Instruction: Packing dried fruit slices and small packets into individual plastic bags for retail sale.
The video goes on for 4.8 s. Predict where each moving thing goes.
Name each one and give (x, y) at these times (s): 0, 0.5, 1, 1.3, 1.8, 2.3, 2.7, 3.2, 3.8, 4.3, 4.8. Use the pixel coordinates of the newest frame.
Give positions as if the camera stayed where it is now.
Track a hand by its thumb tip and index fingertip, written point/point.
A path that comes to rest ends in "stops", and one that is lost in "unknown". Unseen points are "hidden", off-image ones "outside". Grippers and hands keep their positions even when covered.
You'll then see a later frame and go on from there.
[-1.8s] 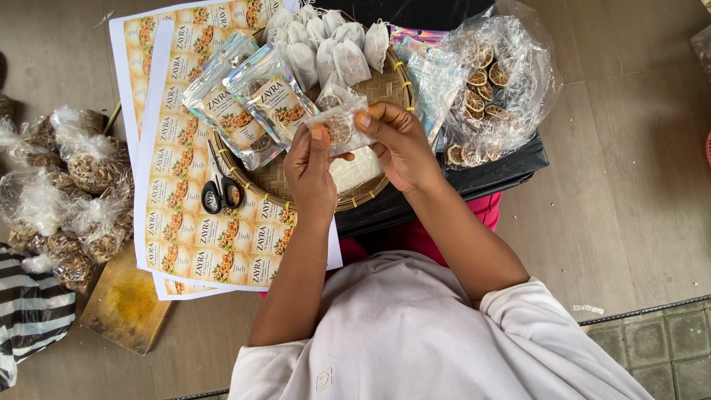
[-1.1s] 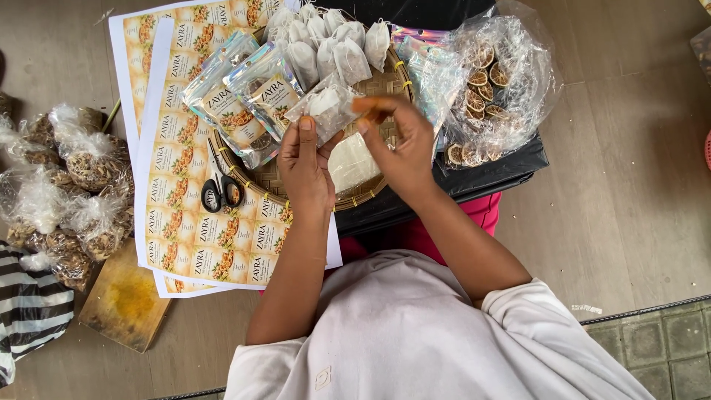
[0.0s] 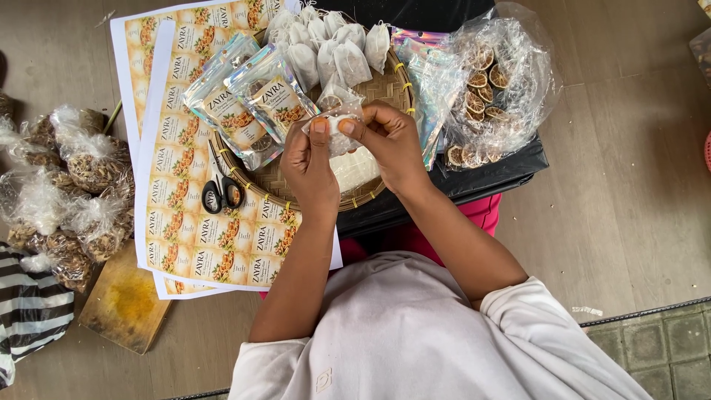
clear sachet with citrus slice and tea bag: (339, 129) (344, 132) (336, 114) (338, 116) (338, 119) (344, 94) (332, 116) (336, 126) (334, 126) (341, 136) (336, 126)
left hand: (315, 123)/(328, 129) (321, 123)/(335, 126) (321, 125)/(323, 120) (318, 122)/(324, 125) (313, 125)/(320, 128) (322, 126)/(315, 102) (325, 129)/(319, 107) (325, 133)/(326, 131) (309, 125)/(312, 131) (315, 121)/(321, 134) (320, 133)/(319, 139)
right hand: (345, 123)/(349, 125) (348, 110)/(356, 122) (350, 115)/(356, 112) (355, 112)/(359, 113) (354, 117)/(353, 119) (363, 106)/(365, 94) (343, 123)/(354, 86) (351, 122)/(360, 117) (360, 108)/(356, 108) (351, 114)/(355, 114) (358, 121)/(359, 106)

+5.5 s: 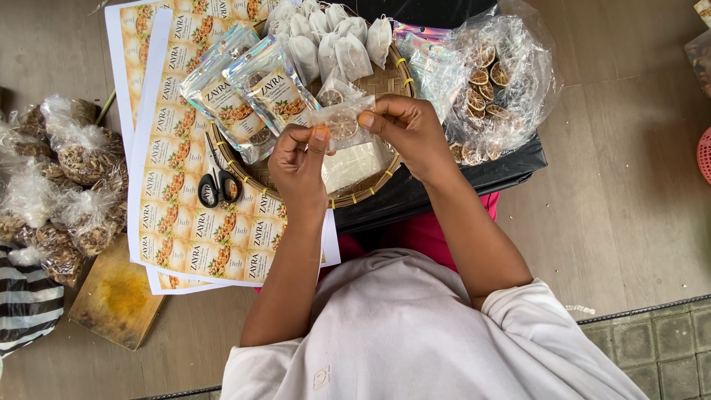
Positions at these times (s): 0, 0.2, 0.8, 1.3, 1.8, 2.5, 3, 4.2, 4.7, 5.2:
clear sachet with citrus slice and tea bag: (342, 124) (342, 117) (335, 110) (331, 84) (356, 65) (339, 107) (331, 108) (339, 103) stops
small clear dotted plastic bag: hidden hidden hidden hidden hidden hidden hidden hidden (358, 141) (373, 123)
stack of clear plastic bags: (354, 163) (354, 163) (354, 163) (354, 163) (354, 163) (354, 163) (354, 163) (346, 146) (351, 155) (353, 157)
left hand: (320, 127)/(322, 138) (320, 124)/(326, 127) (321, 120)/(330, 116) (326, 125)/(316, 88) (317, 115)/(294, 79) (339, 148)/(346, 137) (364, 161)/(346, 129) (366, 167)/(337, 105) (370, 178)/(362, 112) (374, 177)/(368, 131)
right hand: (363, 116)/(363, 122) (360, 107)/(359, 117) (349, 112)/(353, 108) (337, 105)/(341, 88) (380, 72)/(382, 70) (361, 106)/(356, 95) (352, 107)/(357, 88) (370, 143)/(366, 147) (363, 143)/(371, 141) (392, 101)/(386, 116)

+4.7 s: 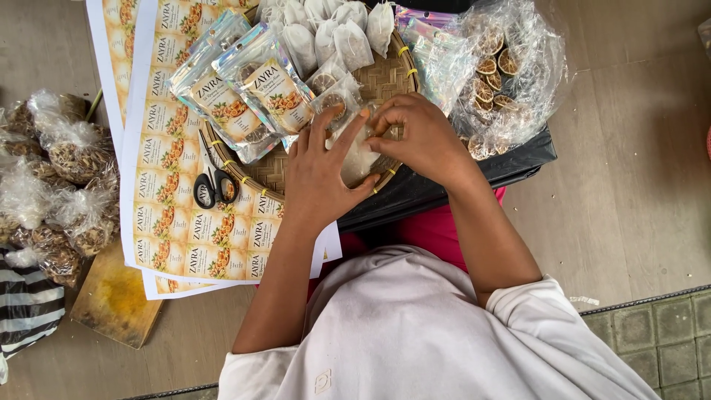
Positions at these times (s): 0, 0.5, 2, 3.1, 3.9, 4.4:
small clear dotted plastic bag: (361, 139) (376, 119) (268, 108) (306, 109) (340, 131) (328, 111)
left hand: (374, 176)/(364, 109) (377, 176)/(371, 128) (279, 120)/(282, 113) (311, 118)/(316, 118) (339, 128)/(344, 113) (322, 127)/(284, 88)
right hand: (366, 141)/(374, 138) (397, 96)/(390, 111) (374, 106)/(361, 100) (350, 136)/(343, 128) (352, 125)/(350, 125) (374, 126)/(339, 119)

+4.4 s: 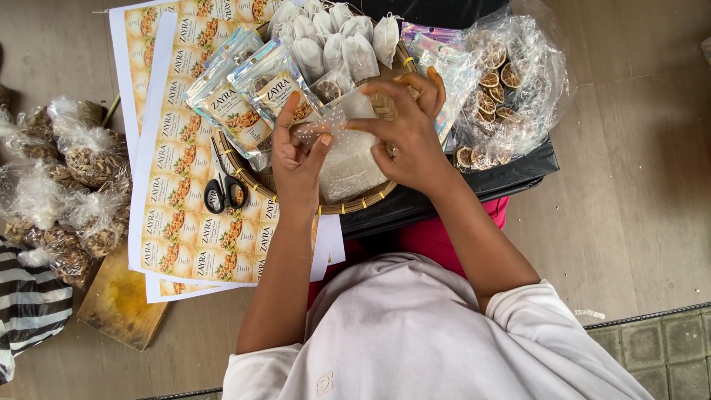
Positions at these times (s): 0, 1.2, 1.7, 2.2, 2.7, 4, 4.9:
white drawstring tea bag: (360, 57) (361, 71) (369, 86) (342, 118) (329, 129) (328, 137) (327, 137)
left hand: (329, 136)/(294, 98) (328, 133)/(322, 132) (335, 136)/(328, 137) (342, 138)/(336, 126) (339, 137)/(327, 121) stops
right hand: (379, 135)/(346, 128) (375, 70)/(363, 56) (384, 81)/(386, 70) (354, 111)/(370, 98) (352, 116)/(349, 119) (345, 133)/(336, 127) (344, 135)/(349, 137)

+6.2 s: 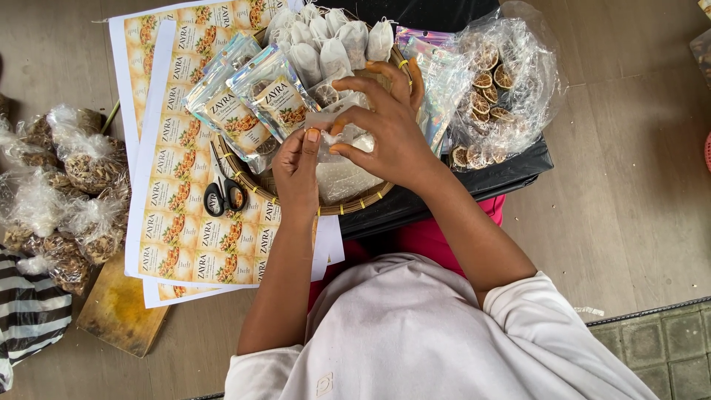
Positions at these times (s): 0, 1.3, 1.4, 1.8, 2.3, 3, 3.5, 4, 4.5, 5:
small clear dotted plastic bag: (333, 130) (331, 119) (330, 119) (332, 119) (340, 125) (338, 130) (337, 124) (329, 123) (330, 132) (342, 142)
dried citrus slice: hidden (480, 110) (484, 112) (495, 88) (369, 108) (344, 131) (337, 130) (331, 139) (333, 146) (341, 155)
left hand: (314, 132)/(326, 125) (334, 144)/(326, 121) (334, 144)/(325, 121) (335, 143)/(327, 121) (346, 146)/(340, 126) (349, 148)/(340, 127) (321, 136)/(337, 126) (333, 139)/(328, 110) (323, 134)/(331, 120) (335, 141)/(343, 138)
right hand: (326, 145)/(335, 131) (478, 127)/(474, 97) (472, 125)/(474, 102) (498, 91)/(488, 69) (379, 106)/(380, 90) (352, 126)/(348, 117) (338, 130)/(343, 116) (335, 122)/(331, 121) (333, 127)/(329, 111) (335, 127)/(341, 118)

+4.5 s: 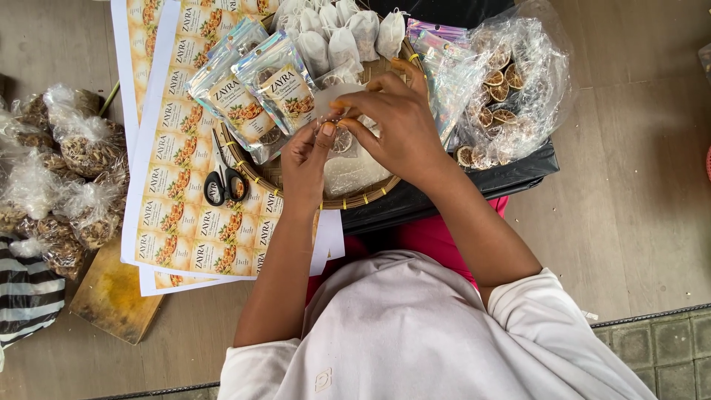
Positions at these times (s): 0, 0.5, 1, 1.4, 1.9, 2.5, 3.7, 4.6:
small clear dotted plastic bag: (338, 124) (349, 136) (349, 139) (350, 148) (350, 142) (350, 144) (334, 137) (337, 118)
dried citrus slice: (340, 139) (348, 149) (347, 155) (349, 158) (350, 160) (349, 159) (335, 154) (336, 136)
left hand: (330, 126)/(338, 112) (343, 134)/(350, 132) (338, 130)/(348, 148) (344, 135)/(353, 144) (342, 137)/(352, 143) (339, 136)/(352, 139) (323, 134)/(333, 142) (329, 126)/(334, 110)
right hand: (341, 119)/(338, 103) (343, 120)/(349, 111) (351, 104)/(350, 115) (343, 123)/(346, 119) (340, 114)/(342, 89) (345, 111)/(348, 108) (441, 74)/(440, 82) (334, 129)/(342, 122)

